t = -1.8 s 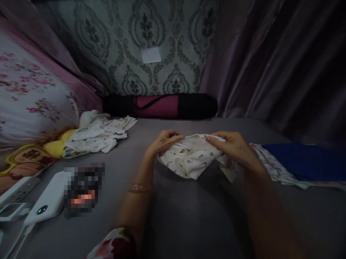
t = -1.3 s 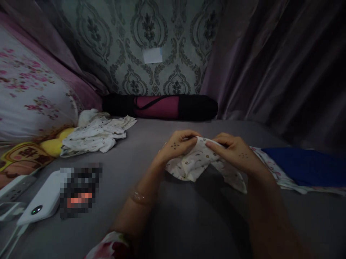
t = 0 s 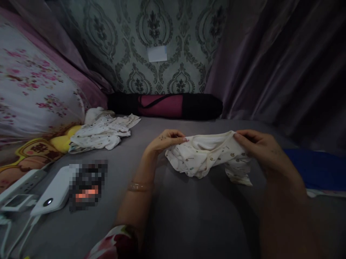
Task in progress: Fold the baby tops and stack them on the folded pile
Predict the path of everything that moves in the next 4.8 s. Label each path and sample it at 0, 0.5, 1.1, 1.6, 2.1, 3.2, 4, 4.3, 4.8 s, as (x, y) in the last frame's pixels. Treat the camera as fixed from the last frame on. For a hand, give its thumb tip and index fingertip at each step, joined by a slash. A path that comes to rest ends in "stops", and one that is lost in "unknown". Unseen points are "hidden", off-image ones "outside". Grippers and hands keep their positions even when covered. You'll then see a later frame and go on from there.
white printed long-sleeve baby top: (203, 154) (204, 153) (197, 154) (193, 136) (184, 140) (187, 133) (180, 189) (181, 215) (182, 184)
left hand: (187, 140)/(186, 140) (184, 127)/(180, 126) (154, 98)/(154, 104) (164, 97)/(157, 100) (165, 106)/(160, 105) (159, 95)/(159, 101) (90, 102)/(114, 98) (139, 122)/(142, 124) (167, 145)/(166, 147)
right hand: (234, 135)/(232, 136) (237, 132)/(233, 134) (249, 104)/(246, 109) (239, 101)/(239, 103) (243, 104)/(238, 105) (227, 95)/(227, 98) (303, 123)/(278, 117) (234, 139)/(230, 139) (202, 152)/(204, 153)

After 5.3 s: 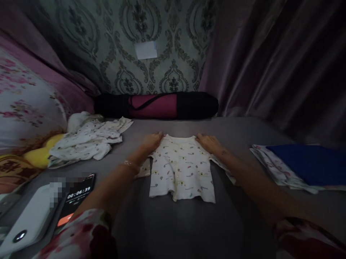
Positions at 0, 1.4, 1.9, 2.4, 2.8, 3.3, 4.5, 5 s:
white printed long-sleeve baby top: (181, 168) (183, 162) (177, 159) (177, 160) (176, 158) (175, 158) (183, 163) (180, 160)
left hand: (163, 137)/(162, 137) (191, 143)/(194, 140) (203, 147)/(205, 143) (204, 146)/(205, 143) (208, 147)/(205, 142) unknown

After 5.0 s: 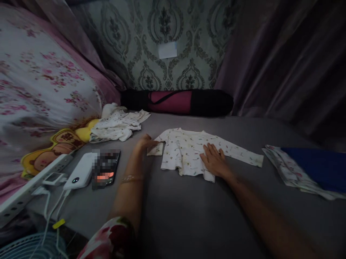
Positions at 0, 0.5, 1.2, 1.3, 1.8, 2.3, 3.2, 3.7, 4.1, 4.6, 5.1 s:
left hand: (157, 143)/(152, 141) (155, 149)/(152, 148) (144, 143)/(145, 140) (141, 141)/(140, 139) (139, 136)/(138, 135) (139, 135)/(140, 133) (163, 159)/(158, 165) (163, 162)/(159, 165) (162, 162)/(159, 160) (160, 163)/(160, 154) (158, 165)/(162, 162)
right hand: (202, 155)/(204, 147) (182, 142)/(182, 136) (165, 138)/(168, 133) (165, 138)/(168, 133) (165, 139)/(167, 132) (164, 140)/(164, 133) (215, 169)/(219, 176) (212, 173)/(215, 178) (211, 176)/(213, 181) (219, 176)/(215, 168) (225, 175)/(221, 174)

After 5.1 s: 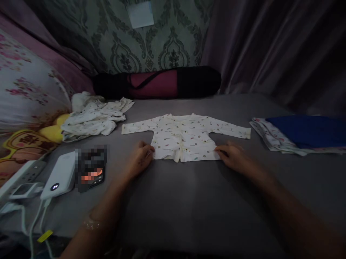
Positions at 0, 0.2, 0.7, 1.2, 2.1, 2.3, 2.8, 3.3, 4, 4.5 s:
left hand: (152, 153)/(156, 149) (162, 159)/(174, 149) (177, 157)/(179, 156) (175, 148)/(174, 151) (178, 154)/(181, 152) (180, 159)/(186, 151) (180, 160)/(183, 151) (171, 151)/(165, 141) (174, 153)/(166, 140) (174, 154)/(167, 140)
right hand: (220, 151)/(215, 151) (200, 158)/(194, 156) (188, 159)/(185, 160) (185, 157)/(184, 159) (183, 157)/(179, 160) (189, 147)/(186, 137) (186, 153)/(184, 140) (175, 134)/(177, 124) (161, 121)/(166, 115) (161, 121)/(165, 115)

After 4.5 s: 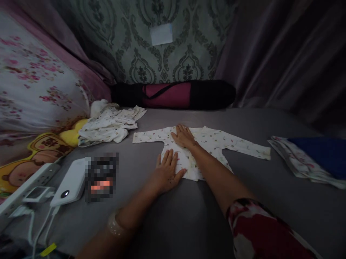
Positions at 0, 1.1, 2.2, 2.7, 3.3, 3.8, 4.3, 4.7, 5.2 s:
left hand: (185, 170)/(177, 154) (237, 182)/(231, 174) (252, 196)/(256, 190) (236, 180)/(230, 164) (256, 208)/(250, 186) (259, 233)/(262, 233) (182, 168)/(182, 156) (177, 168)/(176, 156) (222, 158)/(232, 161)
right hand: (172, 133)/(176, 126) (231, 148)/(225, 146) (231, 147)/(224, 147) (211, 138)/(209, 131) (202, 134)/(204, 129) (203, 159)/(202, 147) (214, 194)/(208, 170) (228, 170)/(219, 171) (227, 177)/(234, 185)

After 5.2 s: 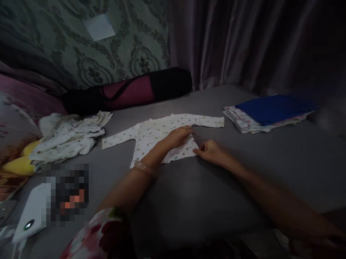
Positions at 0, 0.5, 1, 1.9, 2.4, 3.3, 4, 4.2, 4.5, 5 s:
left hand: (187, 136)/(195, 135) (194, 134)/(196, 137) (180, 140)/(184, 134) (137, 158)/(134, 165) (133, 163)/(127, 168) (162, 151)/(158, 139) (182, 124)/(183, 122) (184, 122)/(186, 117) (187, 123)/(185, 117) (194, 125)/(187, 115)
right hand: (194, 150)/(200, 155) (197, 151)/(202, 158) (201, 151)/(208, 160) (197, 149)/(203, 154) (199, 149)/(206, 153) (170, 149)/(167, 138) unknown

